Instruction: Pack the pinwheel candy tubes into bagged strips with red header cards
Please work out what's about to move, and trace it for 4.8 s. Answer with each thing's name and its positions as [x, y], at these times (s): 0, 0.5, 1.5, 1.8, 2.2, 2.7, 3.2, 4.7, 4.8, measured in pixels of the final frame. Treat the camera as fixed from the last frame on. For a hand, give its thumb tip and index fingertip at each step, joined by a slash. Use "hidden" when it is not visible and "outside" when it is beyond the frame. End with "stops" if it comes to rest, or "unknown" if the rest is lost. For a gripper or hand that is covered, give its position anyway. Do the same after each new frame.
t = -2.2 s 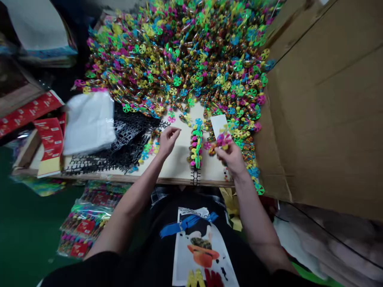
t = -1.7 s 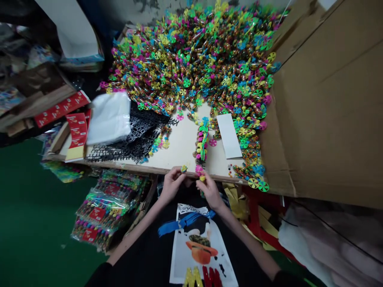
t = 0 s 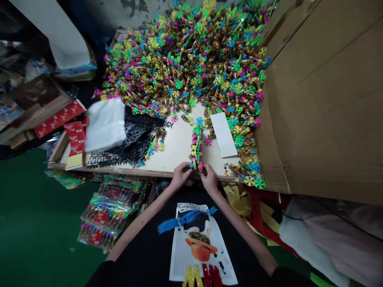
left hand: [191, 170]/[193, 167] [192, 170]/[195, 167] [180, 142]/[184, 142] stops
right hand: [200, 170]/[199, 168] [200, 172]/[198, 168] [235, 94]/[238, 89] [228, 96]/[230, 91] [230, 84]/[230, 86] [186, 73]/[186, 70] [182, 92]/[178, 85] [173, 84]/[177, 84] [172, 86]/[175, 85]

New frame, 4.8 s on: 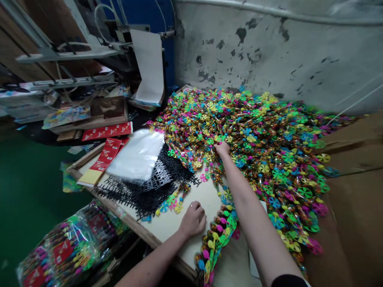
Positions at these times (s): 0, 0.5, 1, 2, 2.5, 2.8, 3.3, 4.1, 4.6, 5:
strip of pinwheel candy tubes on black holder: [217, 241] [217, 241] [217, 241] [217, 241] [226, 236] [224, 232] [227, 240] [225, 234] stops
green pinwheel tube with pink cap: [219, 143] [234, 161] [212, 247] [204, 256] [205, 260] [201, 254] [213, 263] [215, 259] stops
green pinwheel tube with pink cap: hidden hidden hidden [231, 258] [215, 263] [219, 258] [221, 263] hidden hidden hidden
green pinwheel tube with pink cap: hidden hidden hidden hidden hidden hidden hidden hidden [207, 165] [203, 181]
left hand: [203, 216]/[205, 217] [203, 215]/[204, 216] [207, 244]/[205, 234] [221, 266]/[211, 262] [222, 274]/[211, 269] [205, 256]/[199, 251] [214, 268]/[211, 260] [197, 193]/[202, 187] [204, 169]/[207, 171] [208, 179]/[207, 177]
right hand: [214, 146]/[216, 145] [225, 164]/[226, 169] [199, 245]/[203, 237] [221, 259]/[225, 253] [214, 268]/[209, 258] [215, 267]/[214, 257] [219, 267]/[217, 262] [252, 255]/[249, 242] [252, 209]/[247, 203] [233, 173]/[233, 168]

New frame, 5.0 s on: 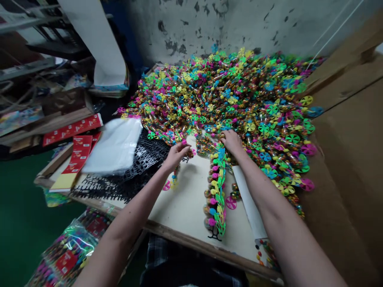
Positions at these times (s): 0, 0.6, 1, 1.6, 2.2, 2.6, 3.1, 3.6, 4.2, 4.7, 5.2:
green pinwheel tube with pink cap: [187, 151] [190, 197] [202, 233] [206, 237] [202, 230] [198, 228] [200, 190] [200, 177] [197, 179] [196, 193] [196, 193]
green pinwheel tube with pink cap: [220, 138] [253, 174] [229, 233] [220, 236] [223, 232] [221, 232] hidden hidden hidden hidden hidden
blue pinwheel tube with yellow cap: hidden hidden hidden hidden hidden hidden hidden [217, 132] [256, 135] [202, 265] [204, 236]
left hand: [191, 147]/[191, 147] [194, 201]/[192, 200] [214, 236]/[207, 230] [222, 245]/[210, 235] [205, 238]/[207, 225] [206, 229]/[200, 225] [199, 194]/[197, 188] [199, 184]/[200, 177] [199, 181]/[197, 175] [195, 273]/[191, 261] [203, 241]/[204, 238]
right hand: [221, 139]/[220, 134] [249, 183]/[248, 174] [222, 238]/[228, 231] [216, 240]/[213, 234] [214, 236]/[218, 232] [215, 238]/[217, 232] [236, 240]/[234, 222] [221, 138]/[216, 135] [251, 143]/[249, 138] [202, 273]/[203, 266] [224, 257]/[227, 246]

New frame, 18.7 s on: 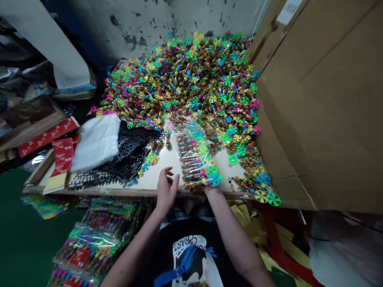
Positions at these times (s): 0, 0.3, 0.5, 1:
left hand: [181, 175]/[176, 170] [189, 189]/[184, 185] [196, 194]/[192, 194] [193, 213]/[187, 216]

